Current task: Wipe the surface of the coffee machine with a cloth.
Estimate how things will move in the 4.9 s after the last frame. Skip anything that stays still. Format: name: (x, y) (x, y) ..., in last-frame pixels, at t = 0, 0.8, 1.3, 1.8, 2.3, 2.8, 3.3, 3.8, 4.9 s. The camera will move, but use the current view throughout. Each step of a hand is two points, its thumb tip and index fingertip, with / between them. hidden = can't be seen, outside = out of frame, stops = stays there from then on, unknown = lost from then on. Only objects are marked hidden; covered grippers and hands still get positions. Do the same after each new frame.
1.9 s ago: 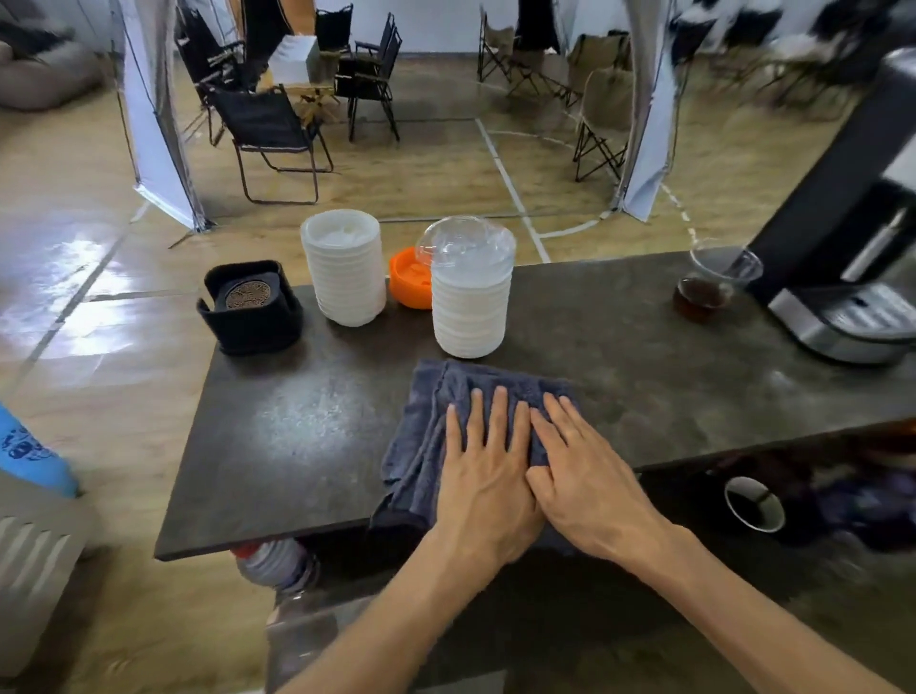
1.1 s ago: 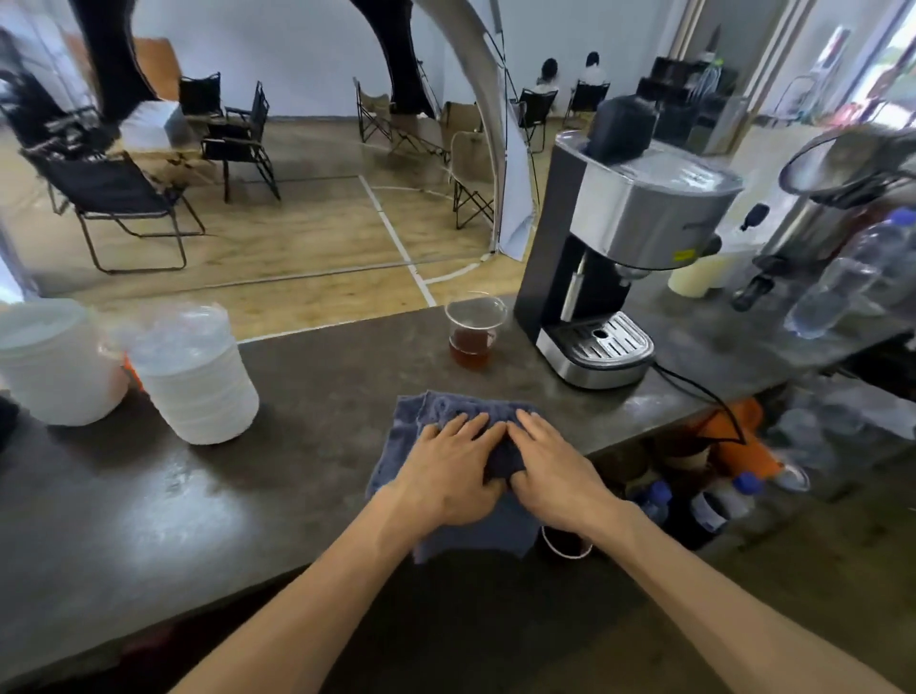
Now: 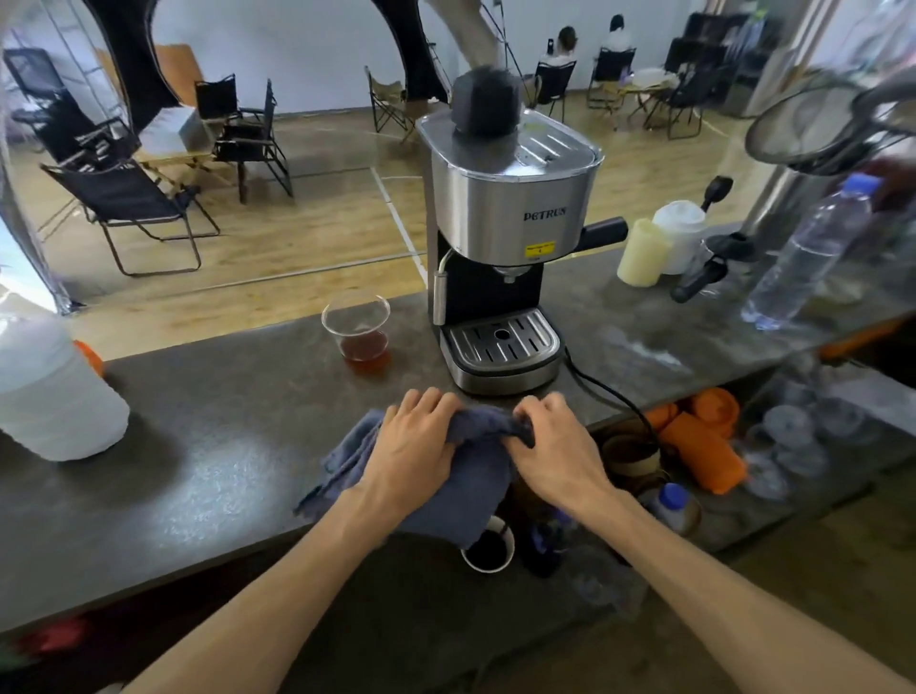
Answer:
blue-gray cloth: (437, 469) (509, 390) (511, 376) (599, 316) (536, 217) (526, 209) (534, 205) (526, 194) (716, 62)
left hand: (453, 437)/(453, 424) (505, 337)/(488, 301) (500, 392)/(487, 341) (568, 321)/(590, 254) (553, 172)/(527, 120) (550, 221)/(515, 146) (522, 195)/(524, 162) (563, 202)/(508, 115) (708, 20)/(655, 8)
right hand: (506, 437)/(515, 421) (510, 341)/(500, 316) (519, 355)/(513, 348) (619, 293)/(601, 241) (530, 152)/(520, 106) (521, 208)/(517, 131) (534, 189)/(544, 169) (526, 171)/(518, 139) outside/(670, 3)

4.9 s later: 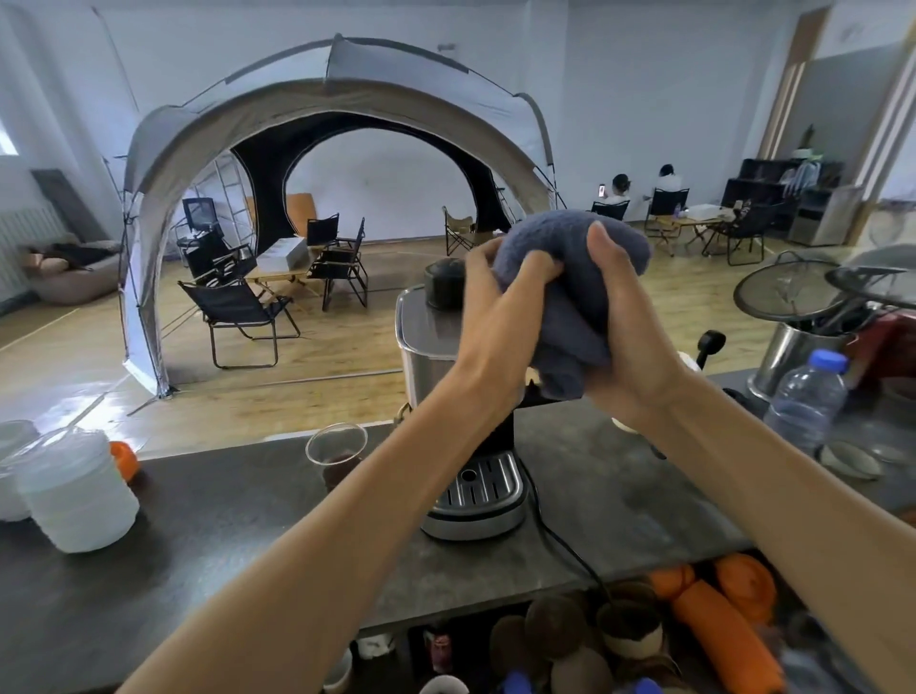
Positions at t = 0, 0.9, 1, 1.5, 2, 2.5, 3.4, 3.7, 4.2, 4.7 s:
blue-gray cloth: (568, 293) (510, 281) (509, 278) (514, 293) (473, 321) (407, 355) (405, 352) (398, 406) (373, 589) outside
left hand: (552, 268)/(528, 250) (422, 324)/(414, 302) (420, 326)/(409, 301) (423, 324)/(416, 305) (485, 322)/(458, 255) (420, 324)/(422, 292) (415, 312)/(422, 315) (430, 350)/(449, 344) (356, 577)/(424, 506) outside/(253, 638)
right hand: (582, 234)/(524, 256) (510, 273)/(507, 269) (513, 269)/(508, 268) (510, 275)/(513, 278) (470, 261)/(449, 297) (501, 328)/(513, 301) (499, 324)/(503, 329) (494, 321)/(504, 316) (450, 593)/(425, 494) (295, 670)/(279, 661)

